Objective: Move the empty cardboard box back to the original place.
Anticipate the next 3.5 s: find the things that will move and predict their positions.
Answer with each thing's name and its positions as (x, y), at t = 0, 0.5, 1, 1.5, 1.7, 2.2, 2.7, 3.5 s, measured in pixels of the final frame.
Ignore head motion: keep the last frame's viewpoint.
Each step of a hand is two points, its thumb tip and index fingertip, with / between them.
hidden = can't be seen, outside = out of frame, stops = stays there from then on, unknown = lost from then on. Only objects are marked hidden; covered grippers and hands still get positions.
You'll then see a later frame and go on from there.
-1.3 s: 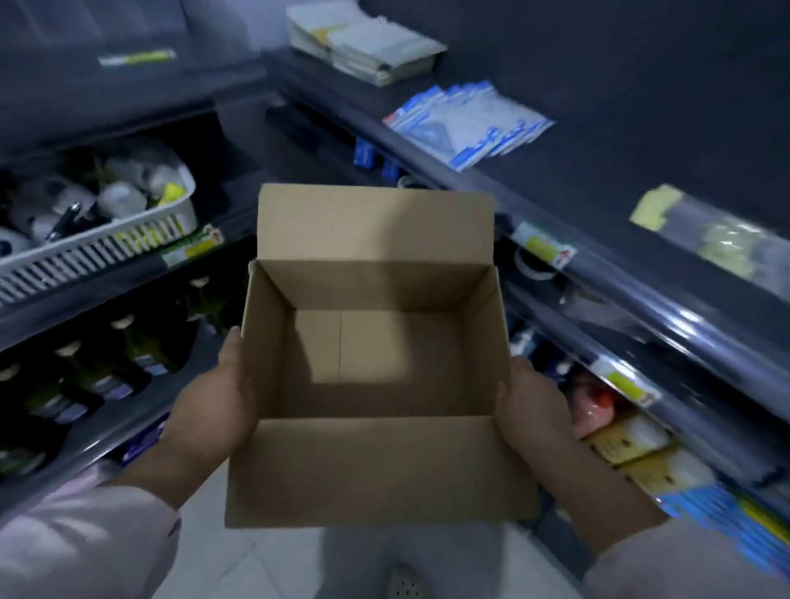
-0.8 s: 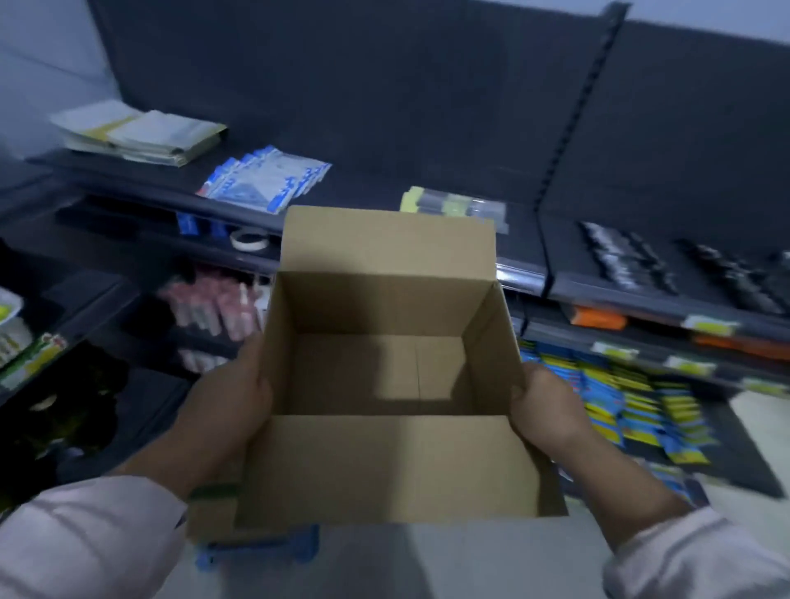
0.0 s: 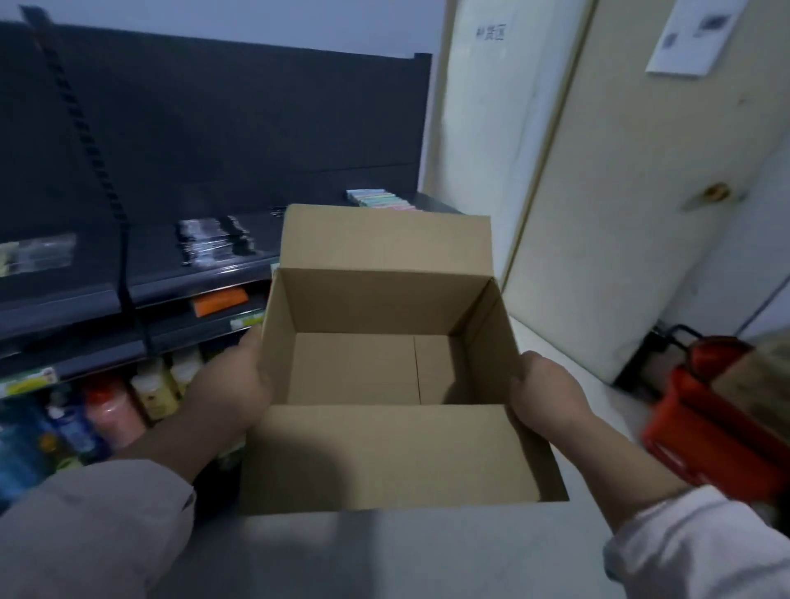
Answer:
open empty cardboard box: (393, 356) (606, 352) (687, 311) outside outside outside outside outside
left hand: (259, 369)/(266, 321) (488, 329)/(498, 308) (585, 276)/(602, 262) (686, 276)/(700, 266) (738, 276)/(750, 267) outside outside outside
right hand: (519, 374)/(520, 374) (744, 406)/(740, 407) outside outside outside outside outside outside

